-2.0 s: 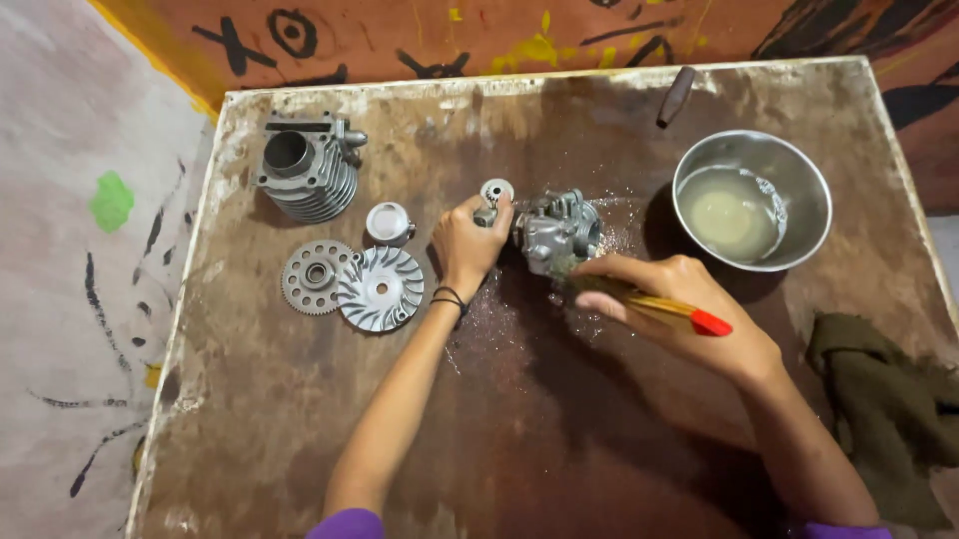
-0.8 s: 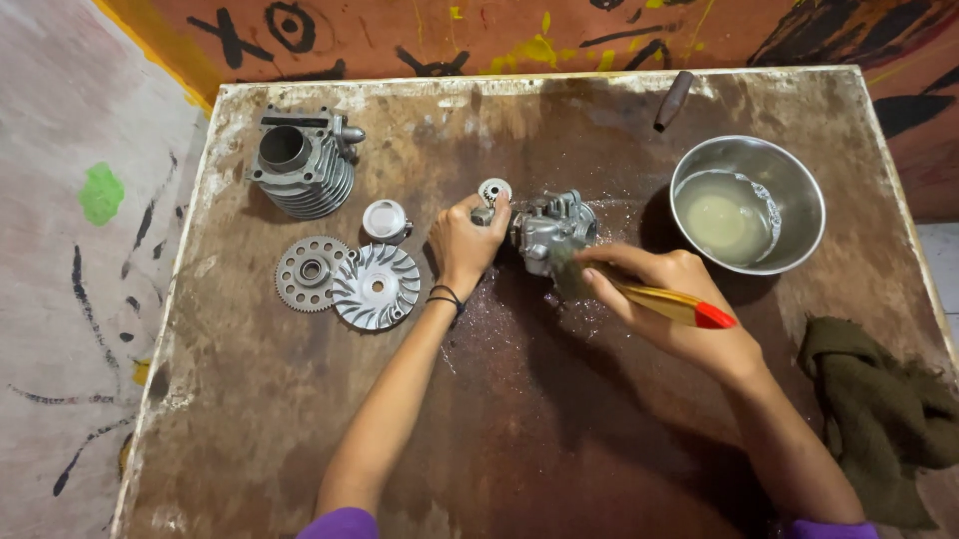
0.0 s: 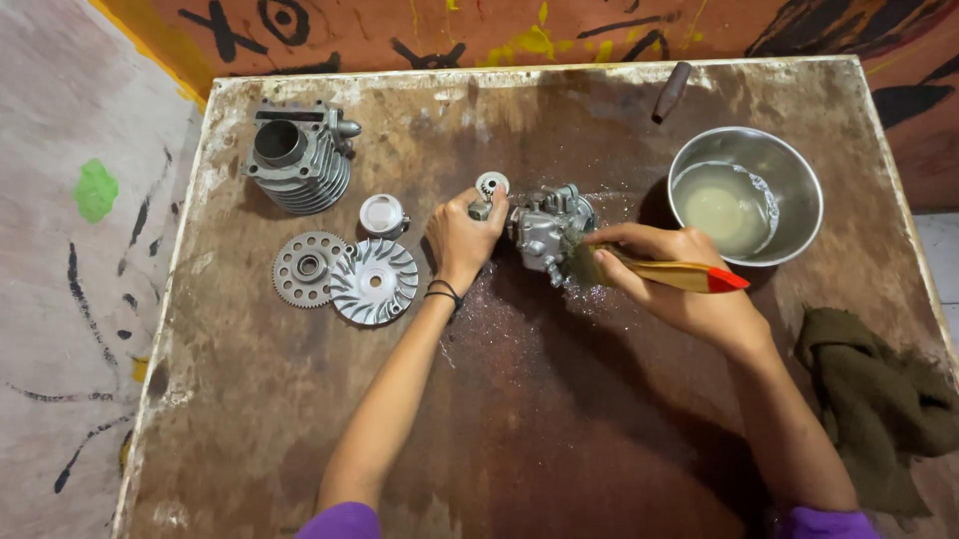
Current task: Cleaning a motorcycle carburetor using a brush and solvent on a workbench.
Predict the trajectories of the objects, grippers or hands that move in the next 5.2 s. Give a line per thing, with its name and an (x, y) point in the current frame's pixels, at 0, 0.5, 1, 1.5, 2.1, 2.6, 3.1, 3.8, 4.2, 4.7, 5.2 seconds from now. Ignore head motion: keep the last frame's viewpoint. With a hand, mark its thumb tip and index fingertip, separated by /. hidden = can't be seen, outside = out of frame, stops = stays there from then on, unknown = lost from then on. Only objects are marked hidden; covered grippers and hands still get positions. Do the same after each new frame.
yellow paintbrush with red tip: (656, 271) (681, 253) (683, 239) (684, 231) (686, 218) (685, 223) (683, 230) (871, 180) (792, 195) (793, 191) (895, 167)
right hand: (601, 257)/(589, 241) (629, 231)/(618, 209) (632, 222)/(623, 200) (625, 228)/(614, 218) (632, 217)/(620, 206) (632, 220)/(620, 208) (628, 232)/(613, 216) (822, 170)/(860, 159) (760, 194)/(781, 184) (740, 191)/(747, 180) (865, 147)/(875, 123)

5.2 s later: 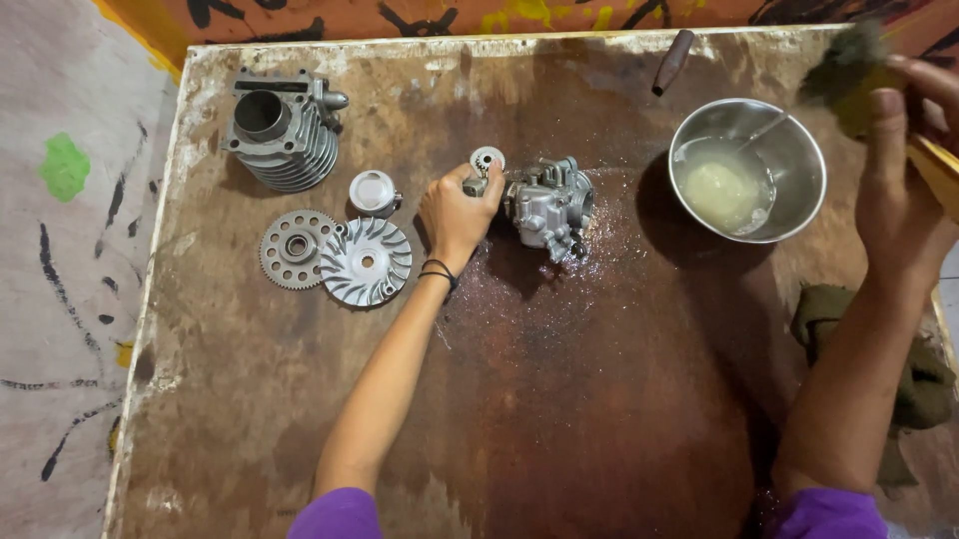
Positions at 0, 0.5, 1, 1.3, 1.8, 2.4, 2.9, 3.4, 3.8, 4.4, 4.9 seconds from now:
yellow paintbrush with red tip: (907, 135) (806, 178) (816, 183) (820, 182) (809, 184) (828, 174) (813, 169) (796, 172) (795, 177) (808, 173) (825, 179)
right hand: (877, 113)/(889, 88) (785, 149)/(781, 141) (803, 148)/(790, 150) (810, 153)/(803, 151) (775, 162)/(821, 130) (796, 161)/(810, 168) (780, 153)/(796, 166) (770, 148)/(783, 166) (764, 154)/(776, 167) (779, 149)/(794, 163) (795, 160)/(798, 161)

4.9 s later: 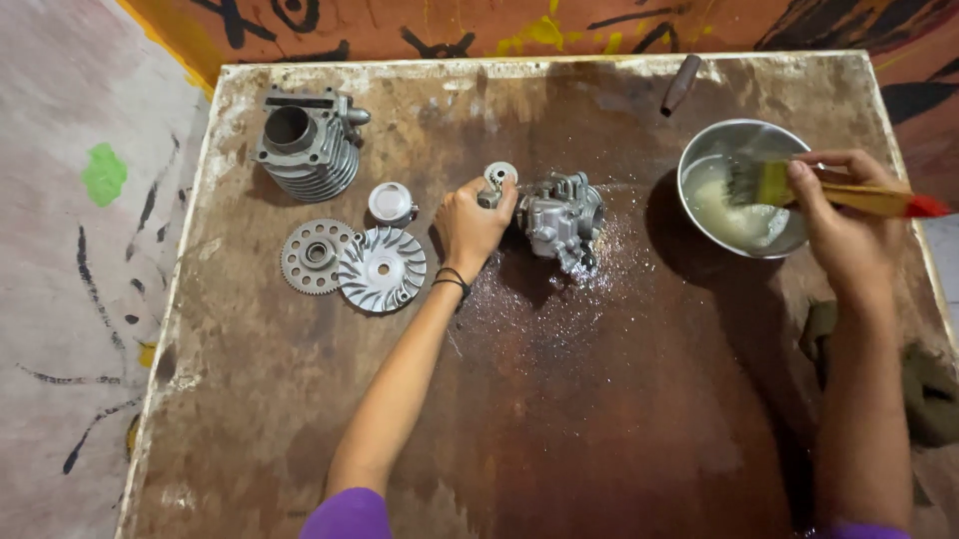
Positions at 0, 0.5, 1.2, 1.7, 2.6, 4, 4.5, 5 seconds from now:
yellow paintbrush with red tip: (832, 195) (835, 198) (864, 185) (714, 238) (640, 227) (682, 198) (666, 183) (681, 190)
right hand: (801, 175)/(804, 177) (790, 182)/(800, 182) (817, 157)/(815, 151) (668, 219)/(653, 219) (592, 210)/(588, 195) (632, 193)/(623, 195) (621, 189)/(621, 170) (630, 193)/(623, 181)

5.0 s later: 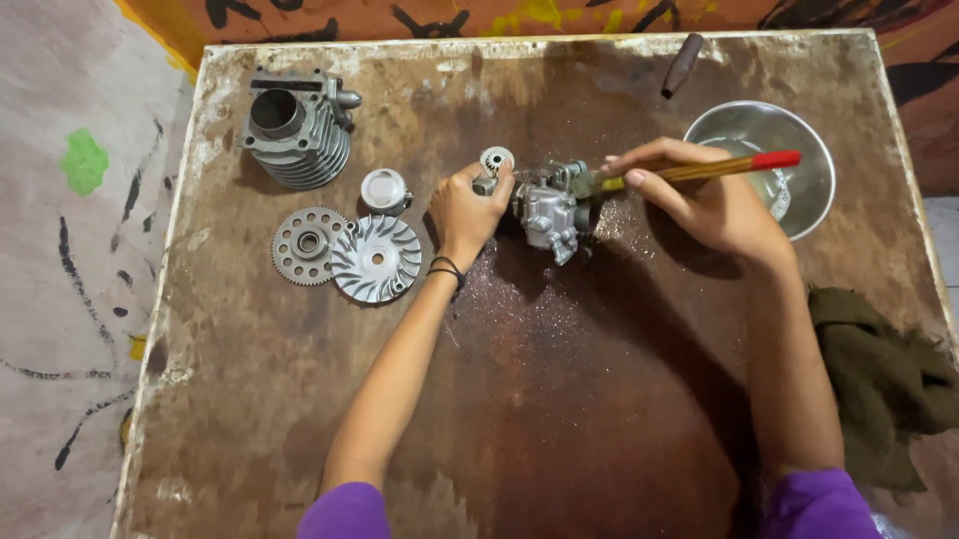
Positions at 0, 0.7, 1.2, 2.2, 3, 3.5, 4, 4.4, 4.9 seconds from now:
yellow paintbrush with red tip: (683, 174) (688, 172) (690, 172) (651, 282) (642, 328) (621, 355) (614, 369) (612, 386) (581, 349)
grey metal carburetor: (548, 207) (549, 208) (552, 210) (546, 219) (541, 247) (532, 250) (515, 267) stops
left hand: (511, 166)/(489, 185) (508, 164)/(492, 174) (509, 166)/(492, 175) (498, 166)/(490, 172) (526, 171)/(501, 172) (514, 178)/(498, 172) (504, 189)/(498, 182) stops
right hand: (631, 177)/(623, 165) (646, 167)/(617, 172) (648, 168)/(627, 180) (614, 254)/(617, 230) (602, 307)/(602, 288) (592, 327)/(592, 301) (590, 331)/(593, 308) (583, 356)/(580, 330) (543, 314)/(544, 288)

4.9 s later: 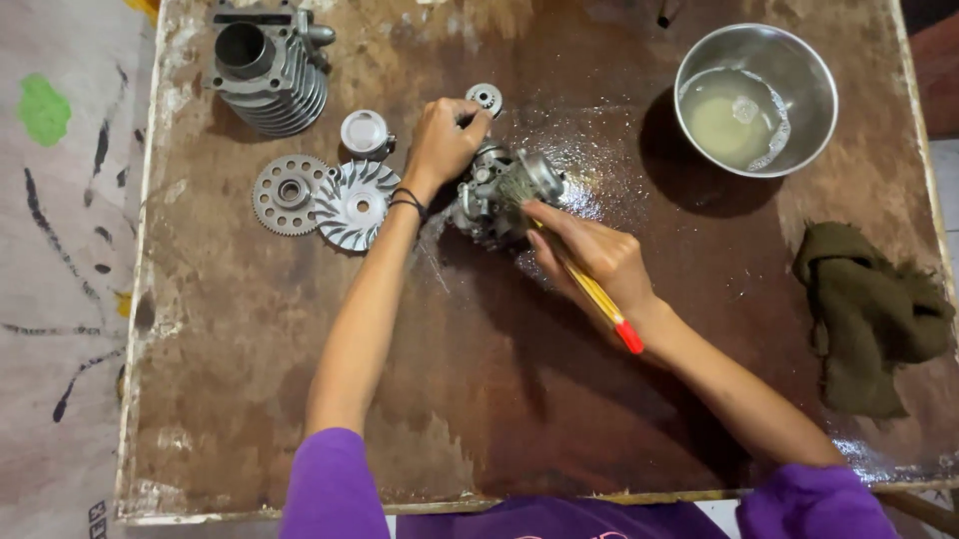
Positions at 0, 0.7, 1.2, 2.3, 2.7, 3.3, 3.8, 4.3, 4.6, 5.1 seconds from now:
yellow paintbrush with red tip: (571, 265) (585, 232) (602, 242) (649, 257) (628, 261) (715, 243) (663, 305) (653, 263) (649, 282) (732, 252)
grey metal carburetor: (502, 193) (496, 195) (507, 198) (534, 191) (545, 206) (562, 231) (561, 237) (549, 231) (549, 229) (564, 231)
left hand: (487, 113)/(483, 117) (488, 110)/(483, 116) (489, 113)/(484, 112) (538, 89)/(522, 106) (568, 99)/(551, 109) (633, 162)/(613, 158) (630, 212)/(621, 186) (552, 213)/(566, 191) (545, 185)/(552, 184) (565, 148)/(586, 149)
right hand: (533, 233)/(533, 203) (541, 221)/(533, 199) (551, 214)/(545, 193) (607, 209)/(611, 181) (594, 218)/(594, 193) (663, 197)/(658, 181) (624, 275)/(627, 257) (602, 229)/(601, 209) (600, 248)/(594, 234) (647, 244)/(630, 228)

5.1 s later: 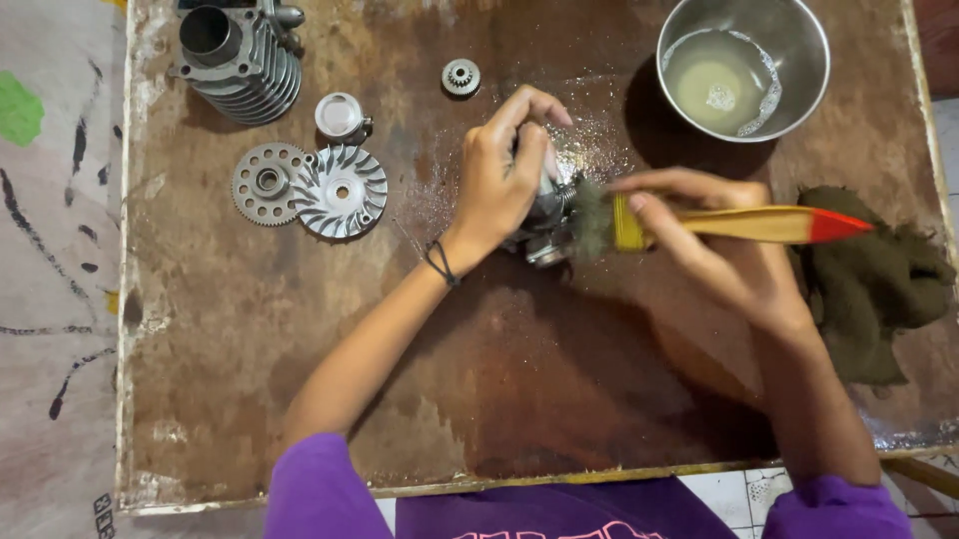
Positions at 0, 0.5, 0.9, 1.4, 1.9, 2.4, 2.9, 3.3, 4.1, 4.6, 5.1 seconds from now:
yellow paintbrush with red tip: (716, 223) (614, 279) (642, 227) (636, 266) (638, 254) (648, 228) (644, 250) (613, 277) (631, 320) (645, 326) (618, 322)
grey metal carburetor: (544, 208) (535, 206) (532, 204) (526, 203) (524, 202) (525, 203) (525, 200) (527, 201) (532, 198) (531, 194) (534, 177)
left hand: (541, 120)/(563, 121) (526, 116)/(550, 125) (519, 104)/(538, 116) (501, 97)/(524, 104) (508, 94)/(528, 104) (507, 93)/(531, 105) (497, 90)/(521, 102) (500, 89)/(525, 102) (508, 88)/(530, 106) (497, 80)/(519, 94) (496, 45)/(514, 67)
right hand: (629, 218)/(612, 202) (571, 233)/(572, 209) (590, 189)/(589, 167) (576, 240)/(565, 212) (573, 222)/(563, 197) (592, 188)/(583, 166) (580, 225)/(574, 194) (569, 249)/(556, 220) (592, 291)/(579, 257) (603, 305)/(594, 275) (588, 283)/(580, 259)

